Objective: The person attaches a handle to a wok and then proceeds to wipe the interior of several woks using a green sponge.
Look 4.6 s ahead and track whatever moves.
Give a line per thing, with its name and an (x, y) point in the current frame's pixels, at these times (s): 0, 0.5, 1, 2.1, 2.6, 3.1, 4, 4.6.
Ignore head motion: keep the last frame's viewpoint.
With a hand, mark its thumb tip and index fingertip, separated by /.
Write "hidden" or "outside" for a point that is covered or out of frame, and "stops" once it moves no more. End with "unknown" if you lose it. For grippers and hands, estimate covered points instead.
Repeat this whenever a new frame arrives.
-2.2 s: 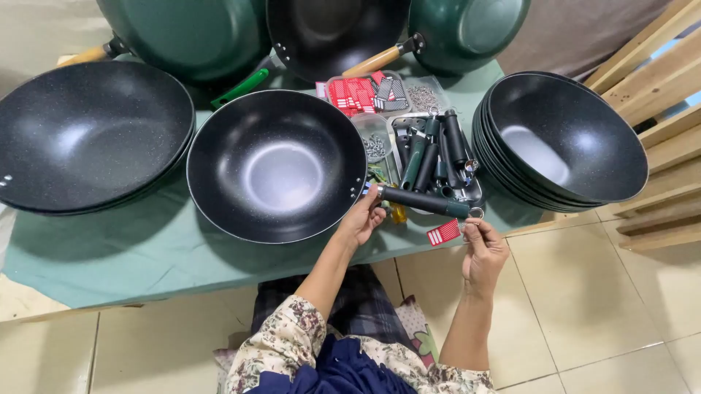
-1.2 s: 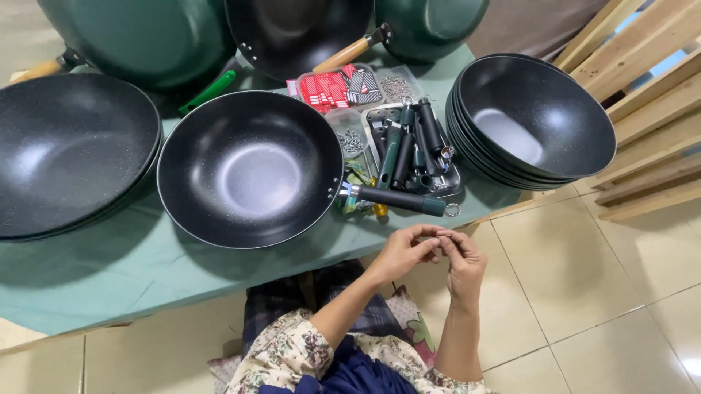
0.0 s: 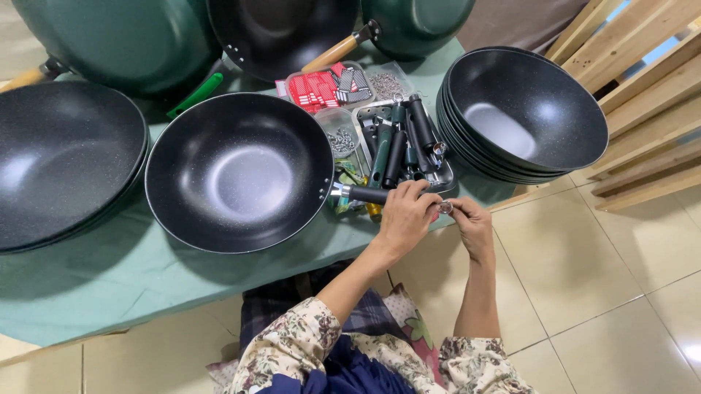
right hand: (446, 206)/(443, 203) (437, 206)/(438, 206) (441, 211)/(441, 210) (438, 211)/(438, 214) (442, 208)/(439, 211) (457, 203)/(453, 197) (453, 202)/(451, 204) (462, 207)/(455, 202)

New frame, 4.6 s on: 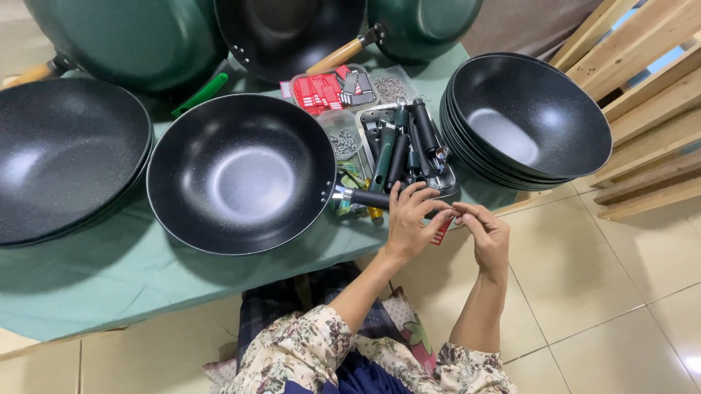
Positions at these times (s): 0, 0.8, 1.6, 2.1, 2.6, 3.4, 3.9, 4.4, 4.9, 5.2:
right hand: (464, 213)/(457, 208) (450, 212)/(451, 207) (444, 203)/(450, 202) stops

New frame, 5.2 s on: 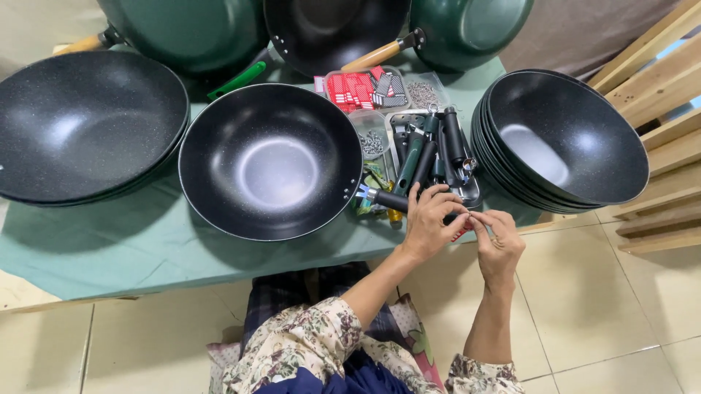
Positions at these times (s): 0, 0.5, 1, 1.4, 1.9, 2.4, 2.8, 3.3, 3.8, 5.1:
black wok with black and green handle: (271, 162) (270, 163) (271, 162) (271, 162) (271, 162) (272, 162) (271, 164) (269, 166) (268, 171) (264, 189)
red and white hang tag: (459, 233) (458, 235) (459, 236) hidden hidden hidden hidden hidden hidden (72, 305)
left hand: (467, 215)/(464, 214) (466, 217)/(462, 215) (465, 215)/(459, 214) (467, 218)/(463, 215) (465, 224)/(462, 215) (461, 238)/(460, 229) (452, 265)/(451, 254) (430, 280)/(442, 277) (400, 315)/(408, 314) (89, 268)/(81, 269)
right hand: (472, 216)/(472, 214) (470, 215)/(470, 213) (472, 215)/(470, 214) (476, 217)/(474, 214) (470, 220)/(465, 214) (468, 234)/(463, 228) (461, 266)/(457, 257) (453, 283)/(450, 277) (417, 335)/(409, 335) (291, 259)/(290, 254)

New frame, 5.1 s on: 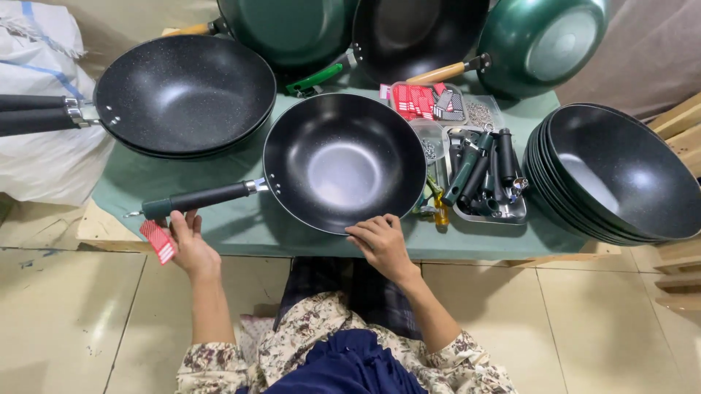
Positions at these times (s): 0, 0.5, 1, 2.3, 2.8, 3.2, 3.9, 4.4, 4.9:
black wok with black and green handle: (344, 164) (346, 161) (348, 160) (325, 161) (298, 162) (299, 159) (305, 152) (307, 156) (315, 158)
red and white hang tag: (159, 241) (158, 230) (157, 218) stops
green patterned sponge: (428, 197) (428, 197) (433, 190) (292, 170) (201, 189) (120, 198) (220, 188) (182, 199) (187, 197)
left hand: (172, 214)/(163, 215) (260, 210)/(249, 200) (301, 215)/(270, 199) (219, 208)/(216, 196) (130, 217)/(146, 197) (119, 227)/(143, 206) (138, 214)/(144, 207) stops
right hand: (346, 237)/(346, 231) (343, 238)/(342, 232) (430, 203)/(430, 189) (315, 175)/(304, 154) (205, 199)/(194, 169) (138, 210)/(106, 184) (182, 191)/(200, 196) (107, 206)/(146, 209) (201, 217)/(161, 180)

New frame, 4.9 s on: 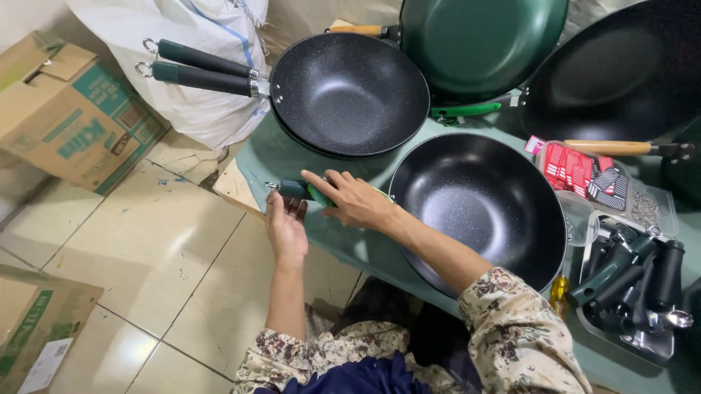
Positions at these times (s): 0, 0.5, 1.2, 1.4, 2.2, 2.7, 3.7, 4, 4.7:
green patterned sponge: (321, 194) (325, 195) (391, 168) (391, 190) (423, 222) (484, 259) (456, 283) (432, 265) (480, 248)
left hand: (272, 192)/(278, 192) (271, 196)/(280, 189) (307, 201)/(318, 196) (372, 205)/(365, 198) (390, 208)/(366, 194) (379, 208)/(361, 197) (404, 201)/(355, 205) (400, 205)/(371, 197) (397, 206)/(366, 197)
right hand: (322, 214)/(306, 171) (286, 200)/(255, 184) (382, 171)/(390, 130) (381, 202)/(383, 170) (409, 225)/(404, 195) (466, 267)/(458, 236) (433, 274)/(421, 257) (417, 257)/(403, 237) (457, 258)/(459, 227)

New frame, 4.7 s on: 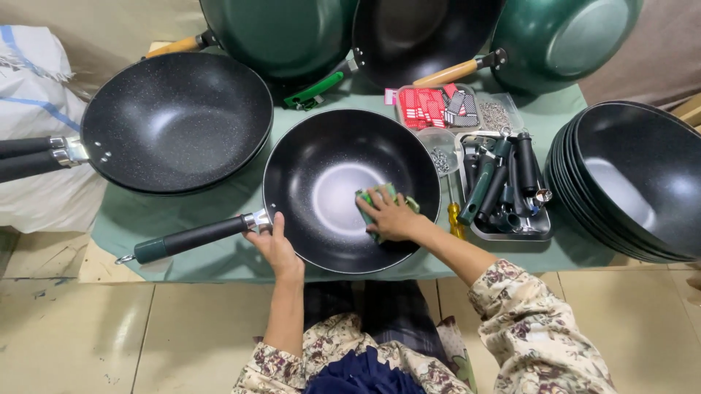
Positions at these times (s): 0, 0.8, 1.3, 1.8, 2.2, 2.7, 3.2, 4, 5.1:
green patterned sponge: (381, 210) (352, 202) (281, 212) (312, 147) (305, 173) (361, 118) (409, 161) (348, 215) (370, 184)
left hand: (278, 211)/(246, 216) (356, 271)/(360, 266) (354, 273)/(360, 268) (354, 271)/(359, 268) (353, 271)/(358, 267) (351, 273)/(357, 268) (351, 272)/(358, 265) (350, 275)/(358, 267) (365, 277)/(356, 268)
right hand: (365, 228)/(356, 200) (335, 213)/(327, 188) (277, 217)/(268, 189) (300, 156)/(292, 128) (296, 189)/(277, 170) (356, 128)/(332, 107) (403, 173)/(386, 151) (346, 239)/(331, 209) (360, 206)/(353, 172)

